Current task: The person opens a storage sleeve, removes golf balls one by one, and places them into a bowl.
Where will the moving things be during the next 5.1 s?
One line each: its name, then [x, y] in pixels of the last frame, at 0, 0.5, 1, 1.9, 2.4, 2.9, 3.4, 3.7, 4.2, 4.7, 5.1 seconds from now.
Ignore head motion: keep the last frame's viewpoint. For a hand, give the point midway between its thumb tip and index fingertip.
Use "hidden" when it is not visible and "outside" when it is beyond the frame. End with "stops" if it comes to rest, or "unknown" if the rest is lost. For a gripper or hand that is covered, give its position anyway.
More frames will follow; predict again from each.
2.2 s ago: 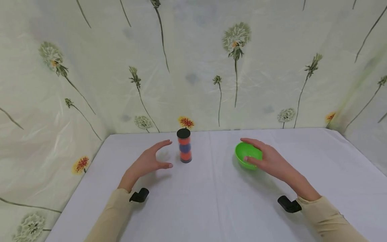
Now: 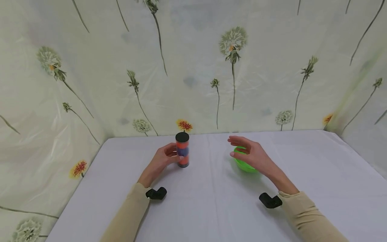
clear plastic ball sleeve: [183, 151] [182, 152] [186, 152] [191, 152] [192, 154] [192, 154] stops
black sleeve cap: [182, 136] [186, 136] [195, 139] [205, 143] [207, 146] [209, 148] [209, 151] [210, 153] stops
orange golf ball: [183, 144] [184, 144] [191, 145] [199, 147] [201, 149] [202, 151] [202, 154] stops
blue golf ball: [183, 152] [182, 152] [186, 152] [190, 152] [191, 154] [191, 155] stops
left hand: [191, 150] [191, 151] [194, 151] [199, 152] [200, 154] [200, 155] stops
right hand: [236, 145] [234, 146] [232, 146] [226, 147] [218, 147] [215, 148] [214, 150] [215, 152] stops

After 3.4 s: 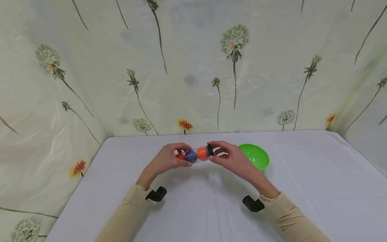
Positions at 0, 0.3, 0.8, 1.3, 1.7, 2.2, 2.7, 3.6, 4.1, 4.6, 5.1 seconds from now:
clear plastic ball sleeve: [192, 156] [192, 158] [192, 159] [193, 159] [192, 157] [193, 159] [192, 160] [189, 162] [186, 162] [184, 159] [182, 156]
orange golf ball: [203, 154] [204, 156] [204, 158] [204, 158] [204, 157] [205, 158] [203, 158] [200, 160] [197, 160] [193, 154] [188, 150]
blue golf ball: [190, 157] [191, 158] [191, 159] [192, 159] [191, 158] [192, 159] [191, 160] [188, 162] [185, 162] [183, 159] [181, 157]
orange golf ball: [180, 157] [180, 158] [181, 159] [182, 158] [180, 157] [181, 159] [180, 160] [177, 161] [175, 162] [173, 161] [175, 164]
left hand: [200, 157] [200, 159] [201, 160] [201, 160] [200, 158] [201, 159] [200, 159] [197, 162] [194, 162] [192, 159] [189, 157]
right hand: [215, 150] [216, 152] [216, 156] [216, 155] [216, 154] [217, 155] [216, 156] [215, 158] [216, 156] [215, 155] [214, 153]

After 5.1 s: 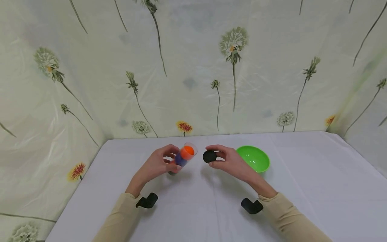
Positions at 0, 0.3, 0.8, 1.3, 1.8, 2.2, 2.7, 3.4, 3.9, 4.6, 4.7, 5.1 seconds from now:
black sleeve cap: [209, 157] [209, 157] [208, 155] [206, 154] [205, 152] [204, 151] [200, 151] [200, 155] stops
orange golf ball: [187, 153] [185, 151] [185, 151] [185, 152] [184, 152] [184, 152] stops
right hand: [214, 155] [214, 155] [213, 155] [212, 153] [210, 152] [210, 151] [207, 150] [207, 154] [207, 154] [207, 151] [207, 152] [206, 155]

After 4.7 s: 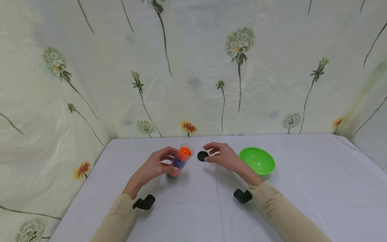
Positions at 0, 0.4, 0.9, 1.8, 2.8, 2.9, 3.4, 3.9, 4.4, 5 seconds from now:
orange golf ball: [184, 154] [185, 154] [186, 156] [190, 159] [191, 158] [191, 159] [191, 160] [196, 159] [201, 159] [204, 160]
blue golf ball: [179, 162] [179, 162] [180, 163] [181, 164] [180, 161] [179, 160] [179, 158] [182, 157] [186, 157] [177, 157]
orange golf ball: [174, 171] [174, 171] [174, 171] hidden hidden hidden hidden [168, 151] hidden hidden
right hand: [211, 152] [211, 155] [209, 158] [202, 159] [203, 158] [203, 158] [203, 159] [204, 159] [206, 157] [209, 159]

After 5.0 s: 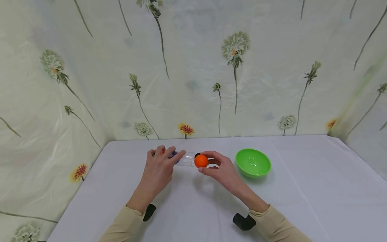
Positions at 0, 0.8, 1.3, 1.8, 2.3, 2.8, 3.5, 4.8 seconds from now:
orange golf ball: [201, 161] [208, 161] [223, 158] [241, 153] [251, 153] [257, 157] [255, 161] [251, 165]
right hand: [206, 160] [213, 159] [228, 157] [245, 152] [254, 151] [261, 155] [260, 160] [247, 153]

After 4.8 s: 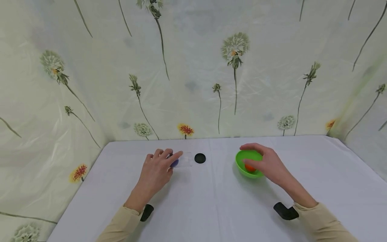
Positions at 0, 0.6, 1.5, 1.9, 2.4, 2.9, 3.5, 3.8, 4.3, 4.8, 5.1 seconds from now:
blue golf ball: [174, 161] [174, 161] [176, 162] [177, 162] [175, 161] [175, 161] [178, 161] [186, 162] [195, 162] [197, 160] [200, 161]
orange golf ball: hidden hidden hidden hidden hidden hidden hidden [173, 158] [182, 162] hidden hidden
right hand: [247, 153] [231, 151] [207, 156] [203, 158] [199, 159] [199, 160] [199, 161] [199, 161] [200, 160] [203, 158] [205, 159]

